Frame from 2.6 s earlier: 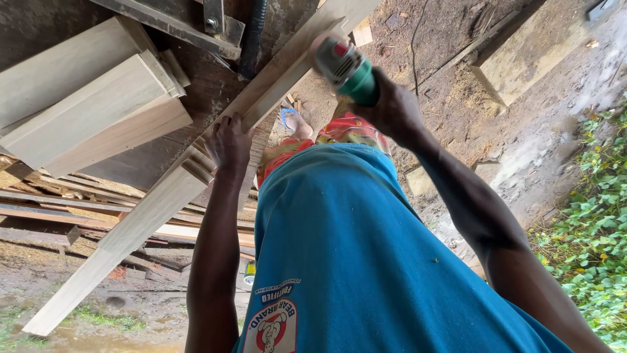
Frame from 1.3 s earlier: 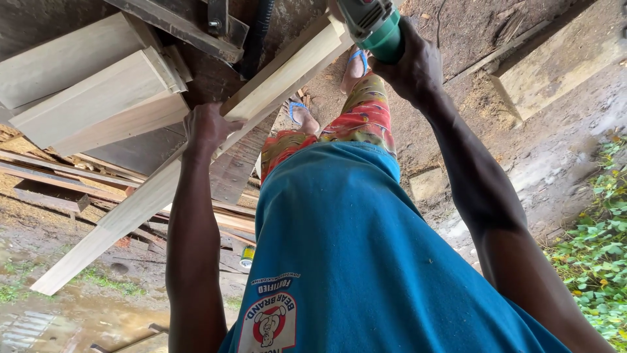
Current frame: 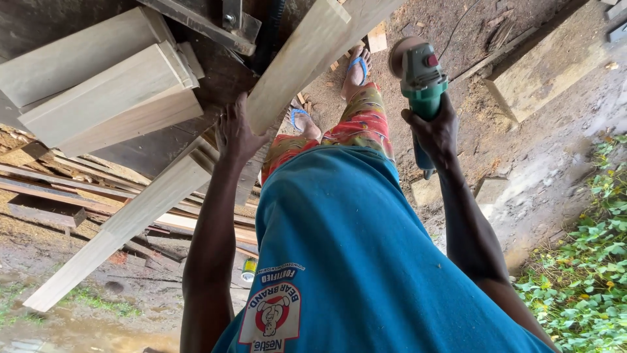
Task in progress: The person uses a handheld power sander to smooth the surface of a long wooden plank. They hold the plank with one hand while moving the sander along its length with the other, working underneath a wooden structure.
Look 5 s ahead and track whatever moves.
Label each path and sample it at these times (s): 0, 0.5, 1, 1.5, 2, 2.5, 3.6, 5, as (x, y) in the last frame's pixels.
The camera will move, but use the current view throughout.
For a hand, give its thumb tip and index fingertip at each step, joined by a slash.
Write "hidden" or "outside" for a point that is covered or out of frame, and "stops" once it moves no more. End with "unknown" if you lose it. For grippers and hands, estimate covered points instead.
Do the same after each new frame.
green handheld power sander: (423, 94) (400, 123) (335, 120) (305, 125) (334, 107) (364, 87) (340, 101) (348, 97)
short pale wooden plank: (288, 71) (283, 84) (281, 92) (282, 94) (280, 93) (283, 85) (285, 83) (288, 80)
left hand: (268, 133)/(245, 93) (245, 130)/(243, 107) (253, 119)/(241, 111) (250, 125)/(241, 116) (254, 128)/(240, 113) (251, 112)/(252, 104) (250, 112)/(251, 98) (250, 110)/(251, 96)
right hand: (400, 113)/(420, 100) (377, 139)/(396, 123) (331, 143)/(345, 115) (306, 149)/(313, 112) (329, 129)/(341, 101) (352, 111)/(365, 85) (331, 122)/(349, 101) (338, 119)/(358, 97)

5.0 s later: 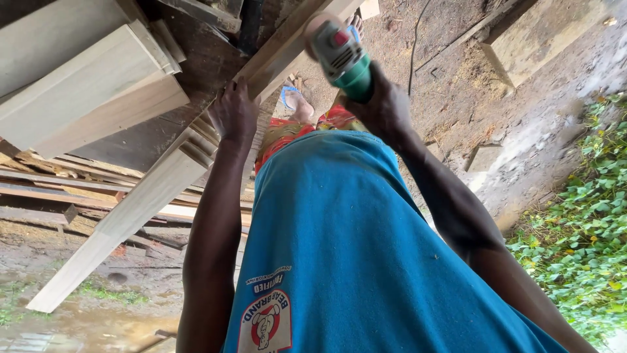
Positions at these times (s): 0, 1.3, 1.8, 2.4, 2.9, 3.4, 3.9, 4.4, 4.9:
green handheld power sander: (351, 75) (388, 41) (469, 35) (467, 102) (444, 111) (330, 104) (333, 97) (368, 72) (402, 51)
short pale wooden plank: (282, 57) (284, 55) (290, 57) (299, 35) (292, 61) (287, 64) (277, 69) stops
left hand: (242, 93)/(243, 77) (257, 98)/(243, 77) (313, 105)/(294, 103) (347, 89)/(336, 94) (278, 84)/(270, 64) (251, 94)/(240, 77) (254, 100)/(238, 76) stops
right hand: (341, 99)/(362, 73) (372, 72)/(396, 47) (440, 58)/(466, 42) (437, 110)/(455, 108) (416, 125)/(437, 105) (325, 127)/(342, 98) (325, 120)/(342, 90) (353, 99)/(370, 69) (379, 76)/(401, 50)

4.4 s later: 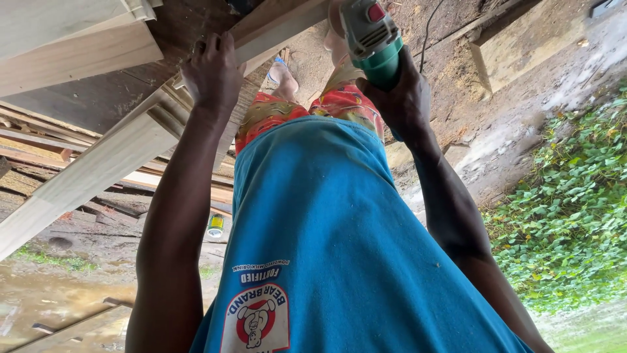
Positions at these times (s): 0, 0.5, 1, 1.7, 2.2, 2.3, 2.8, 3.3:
green handheld power sander: (378, 57) (419, 39) (348, 67) (360, 66) (400, 45) (406, 43) (480, 33) (445, 76)
short pale wooden plank: (274, 35) (277, 34) (272, 36) (277, 32) (279, 29) (281, 28) (281, 29) (280, 16)
left hand: (244, 64)/(226, 40) (247, 64)/(226, 37) (239, 63)/(226, 40) (246, 65)/(225, 43) (245, 64)/(224, 39) (245, 64)/(225, 42) (243, 63)/(223, 43) (244, 56)/(213, 16)
right hand: (358, 84)/(381, 54) (390, 63)/(417, 38) (335, 95)/(357, 63) (345, 89)/(371, 59) (377, 73)/(407, 52) (382, 70)/(410, 47) (447, 49)/(475, 37) (420, 90)/(439, 75)

